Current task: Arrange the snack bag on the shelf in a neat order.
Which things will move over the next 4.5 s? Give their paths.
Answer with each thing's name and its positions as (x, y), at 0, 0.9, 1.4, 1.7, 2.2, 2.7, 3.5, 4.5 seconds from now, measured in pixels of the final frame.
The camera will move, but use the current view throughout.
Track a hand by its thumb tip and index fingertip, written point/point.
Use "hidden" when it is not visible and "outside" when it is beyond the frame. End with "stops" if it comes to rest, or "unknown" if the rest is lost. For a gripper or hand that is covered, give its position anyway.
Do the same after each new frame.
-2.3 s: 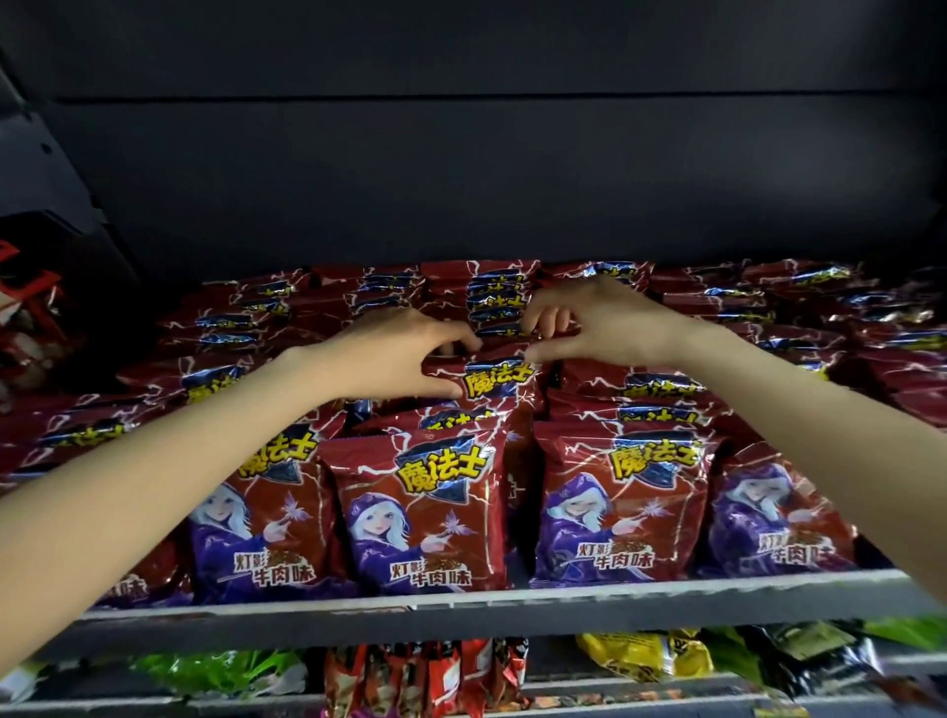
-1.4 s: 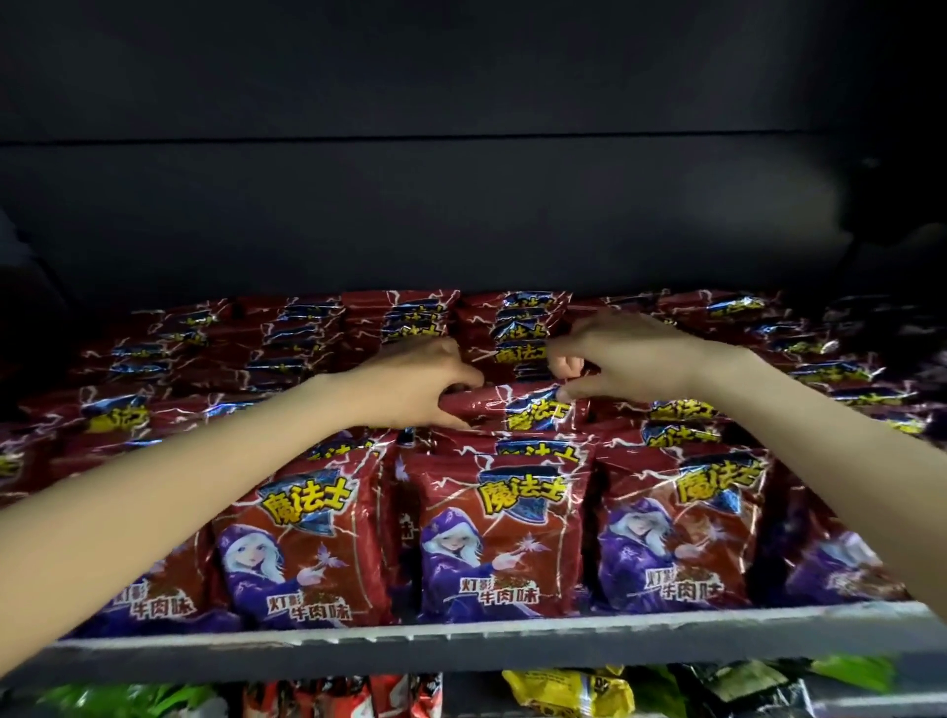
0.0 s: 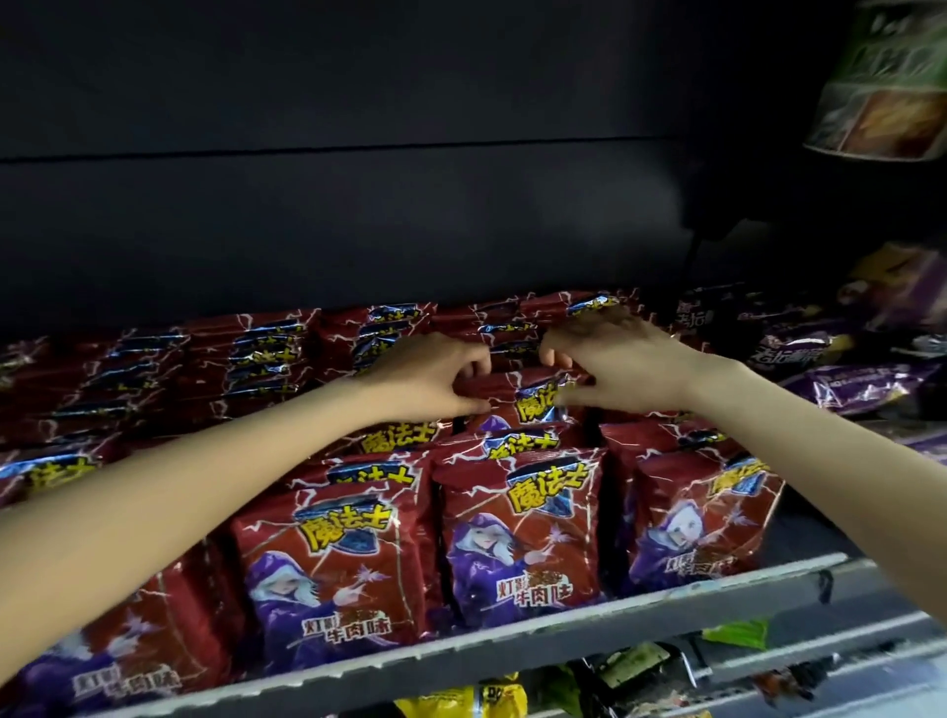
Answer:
dark red snack bag: (518, 401) (501, 417) (497, 412) (502, 410) (517, 407) (525, 402) (547, 412) (547, 412)
left hand: (497, 404)/(489, 382) (444, 409)/(458, 389) (450, 370)/(476, 339) (477, 377)/(483, 363) (487, 366)/(486, 355) (490, 388)/(485, 372) (625, 389)/(620, 375) (623, 358)/(614, 346)
right hand: (549, 397)/(542, 357) (551, 417)/(501, 390) (546, 409)/(494, 373) (552, 398)/(492, 365) (545, 423)/(505, 372) (546, 363)/(533, 352) (682, 383)/(671, 377) (710, 356)/(687, 340)

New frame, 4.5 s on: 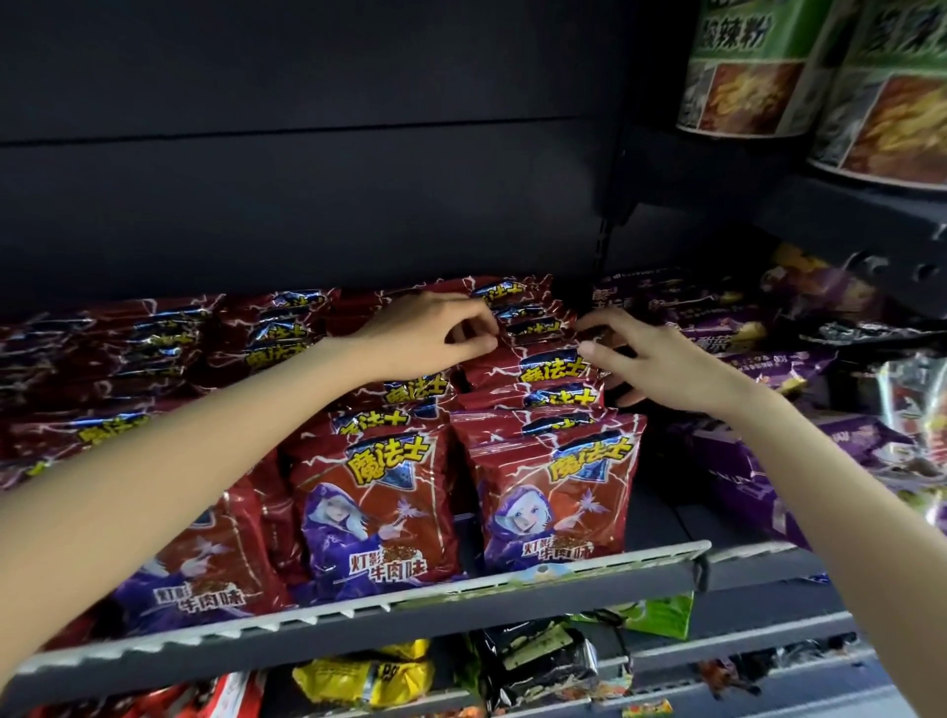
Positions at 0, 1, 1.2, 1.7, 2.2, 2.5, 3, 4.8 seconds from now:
dark red snack bag: (528, 367) (500, 380) (506, 386) (495, 385) (499, 388) hidden hidden hidden
left hand: (496, 343)/(497, 332) (380, 425)/(397, 400) (426, 412)/(432, 382) (447, 395)/(449, 388) (417, 370)/(427, 362) (217, 410)/(245, 395) (191, 459)/(224, 427) outside/(15, 459)
right hand: (580, 342)/(570, 326) (513, 395)/(506, 384) (522, 378)/(521, 370) (503, 381)/(506, 368) (484, 363)/(478, 351) (344, 373)/(338, 370) (287, 426)/(226, 401) (111, 422)/(50, 408)

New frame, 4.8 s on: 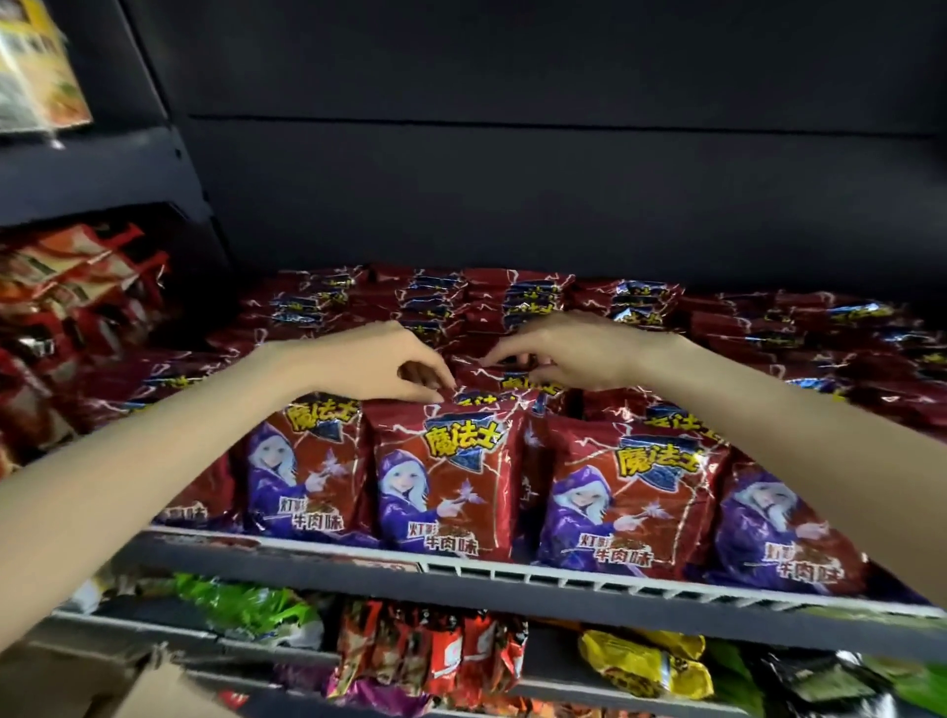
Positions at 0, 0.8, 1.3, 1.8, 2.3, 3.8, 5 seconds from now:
dark red snack bag: (511, 403) (519, 423) (525, 424) (528, 425) (524, 424) (406, 388) (406, 388)
dark red snack bag: (189, 489) (189, 489) (189, 489) (189, 489) (189, 489) (189, 489) (140, 453)
left hand: (437, 401)/(453, 390) (488, 386)/(493, 378) (506, 395)/(510, 369) (372, 380)/(375, 365) (412, 388)/(417, 379) (199, 357)/(220, 347) (139, 384)/(190, 372)
right hand: (526, 374)/(479, 353) (524, 420)/(518, 379) (545, 415)/(525, 370) (483, 381)/(498, 370) (464, 404)/(471, 377) (321, 350)/(306, 345) (283, 367)/(243, 359)

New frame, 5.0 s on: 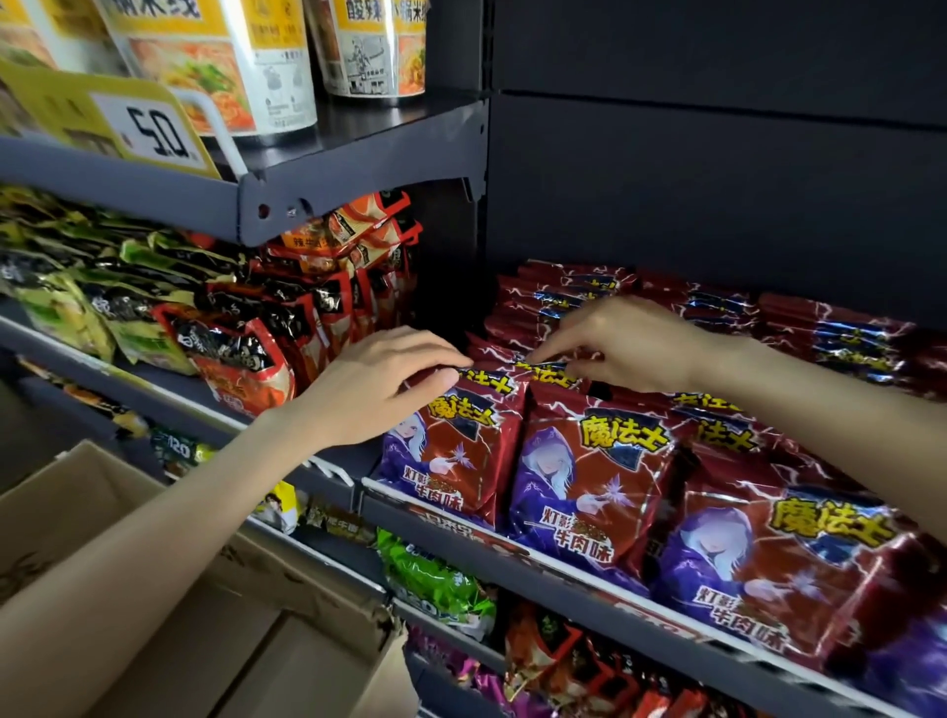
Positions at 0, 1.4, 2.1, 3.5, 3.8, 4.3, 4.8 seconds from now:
dark red snack bag: (451, 441) (469, 445) (474, 454) (493, 483) (484, 448) stops
dark red snack bag: (592, 481) (613, 491) (619, 501) (639, 521) (639, 511) (649, 514) (682, 525)
dark red snack bag: (769, 555) (769, 555) (769, 555) (769, 555) (769, 555) (798, 565) (853, 578)
left hand: (452, 368)/(471, 358) (524, 367)/(526, 367) (560, 383)/(561, 367) (567, 431)/(557, 397) (649, 426)/(649, 389) (720, 464)/(718, 400) (737, 470)/(733, 409)
right hand: (561, 371)/(521, 355) (639, 444)/(630, 405) (612, 421)/(613, 409) (643, 426)/(584, 382) (832, 488)/(777, 428) (811, 570)/(850, 497) (884, 580)/(885, 507)

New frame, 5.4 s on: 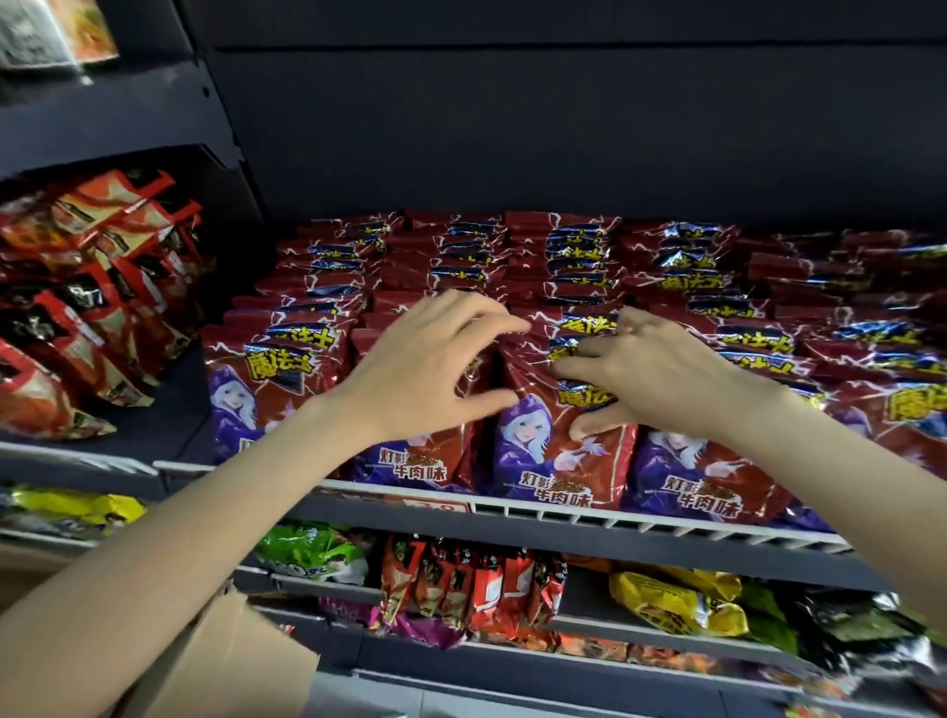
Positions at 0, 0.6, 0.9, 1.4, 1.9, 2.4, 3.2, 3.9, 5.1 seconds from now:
dark red snack bag: (565, 426) (582, 425) (586, 424) (619, 434) (637, 446) (655, 454) stops
dark red snack bag: (707, 471) (707, 471) (707, 471) (700, 442) (686, 441) (702, 437) (708, 435) (744, 441) (744, 441)
dark red snack bag: hidden (887, 476) (887, 476) (887, 476) (887, 476) (887, 476) (887, 476) (889, 464) outside
left hand: (519, 390)/(518, 321) (561, 432)/(565, 315) (597, 439)/(583, 299) (629, 481)/(651, 340) (639, 449)/(653, 318) (730, 367)/(697, 339) (706, 373)/(701, 335) (895, 398)/(868, 359) outside
right hand: (573, 444)/(570, 377) (608, 366)/(610, 334) (643, 344)/(635, 311) (735, 414)/(726, 357) (716, 400)/(702, 357) (735, 357)/(741, 364) (768, 435)/(780, 358) (944, 394)/(936, 360) outside

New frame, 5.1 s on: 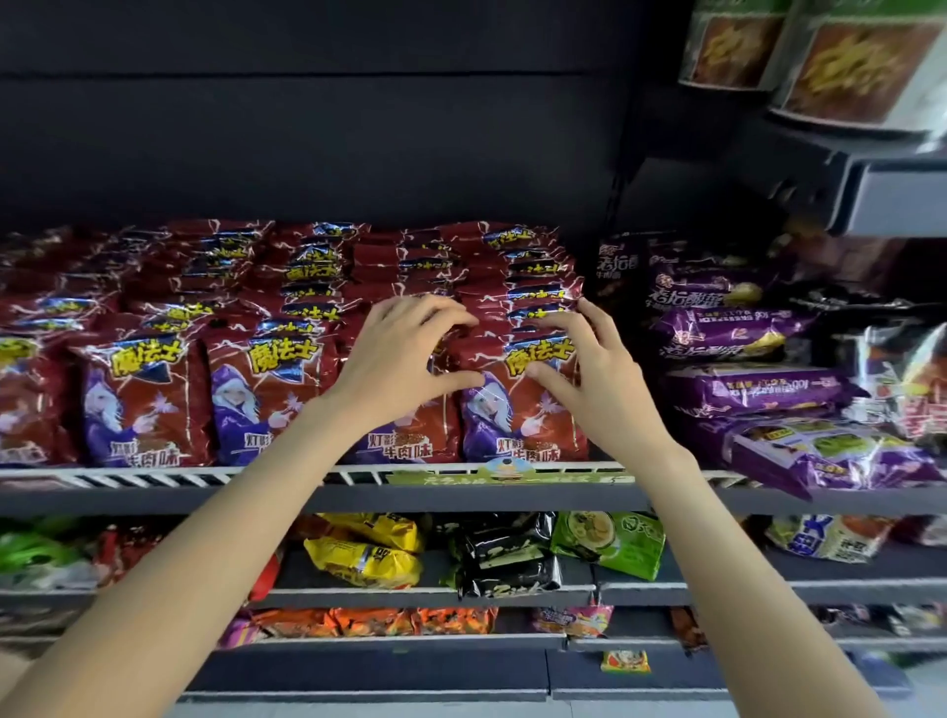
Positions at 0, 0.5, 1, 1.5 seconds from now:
left hand: (488, 377)/(472, 318) (496, 344)/(475, 330) (509, 335)/(499, 312) (490, 330)/(462, 313)
right hand: (528, 362)/(540, 318) (584, 336)/(589, 350) (599, 327)/(606, 330) (512, 399)/(553, 329)

